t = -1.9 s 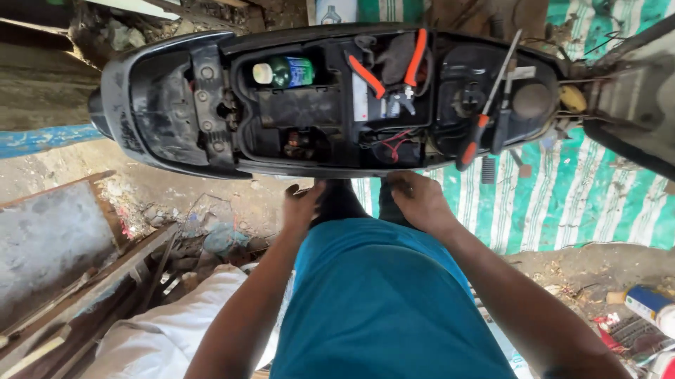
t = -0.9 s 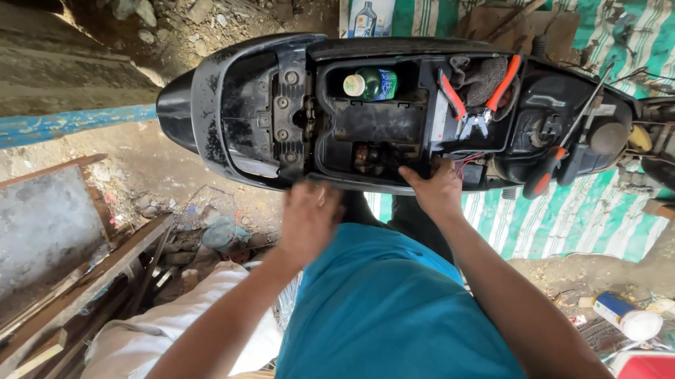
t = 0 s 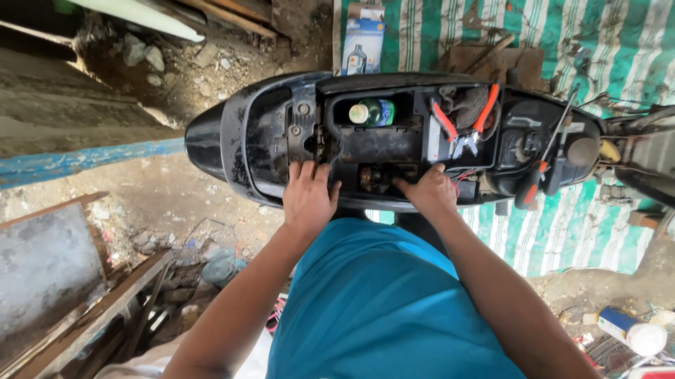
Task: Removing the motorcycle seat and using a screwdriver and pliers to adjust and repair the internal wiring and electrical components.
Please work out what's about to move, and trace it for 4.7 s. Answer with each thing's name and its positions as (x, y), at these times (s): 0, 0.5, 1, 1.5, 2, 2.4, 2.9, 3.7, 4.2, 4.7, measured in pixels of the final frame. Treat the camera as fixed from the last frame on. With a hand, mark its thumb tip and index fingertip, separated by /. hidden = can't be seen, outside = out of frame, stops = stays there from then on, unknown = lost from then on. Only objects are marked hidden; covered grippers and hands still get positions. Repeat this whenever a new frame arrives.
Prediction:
left hand: (338, 183)/(326, 163) (344, 121)/(320, 105) (332, 118)/(323, 107) (335, 114)/(319, 106) (333, 115)/(318, 109) (334, 112)/(321, 110) (335, 113)/(323, 112) (310, 75)/(267, 38) (301, 73)/(270, 56) (294, 67)/(285, 51)

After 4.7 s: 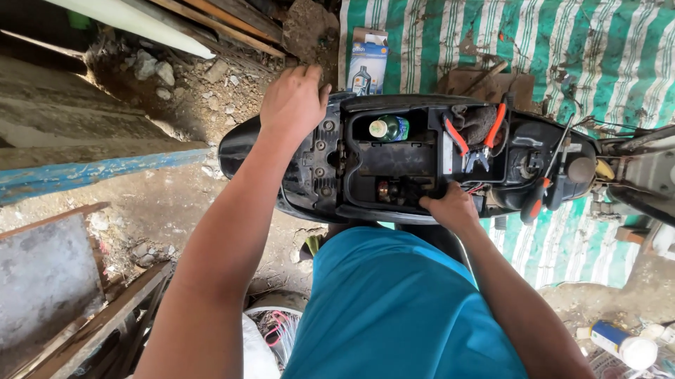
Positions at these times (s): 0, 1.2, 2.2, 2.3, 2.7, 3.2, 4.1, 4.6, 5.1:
black motorcycle with open seat compartment: (424, 159) (432, 167) (442, 159) (442, 158) (445, 160) (433, 157) (445, 156) (435, 155) (434, 156)
left hand: (325, 89)/(315, 74) (390, 201)/(387, 203) (415, 204)/(409, 204) (416, 202)/(410, 202) (420, 202)/(414, 204) (401, 202)/(397, 205) (412, 200)/(410, 202) (401, 202)/(400, 203) (392, 200)/(391, 205)
right hand: (421, 202)/(443, 192) (428, 199)/(449, 196) (444, 200)/(447, 195) (438, 196)/(458, 194) (439, 205)/(445, 200) (428, 115)/(445, 100) (446, 113)/(467, 95) (480, 90)/(491, 84) (492, 96)/(511, 93)

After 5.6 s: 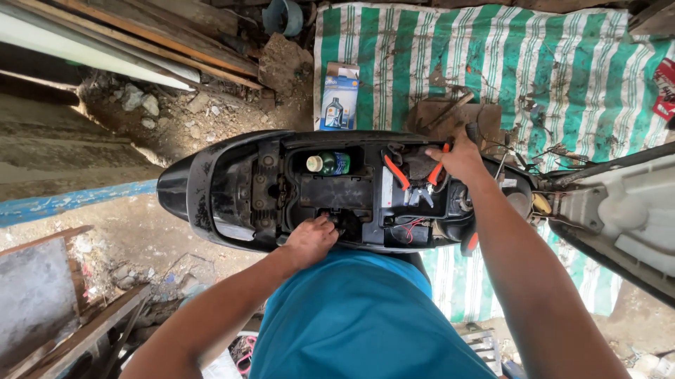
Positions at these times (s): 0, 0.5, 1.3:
right hand: (426, 154)/(450, 140) (416, 142)/(428, 131) (370, 158)/(394, 133)

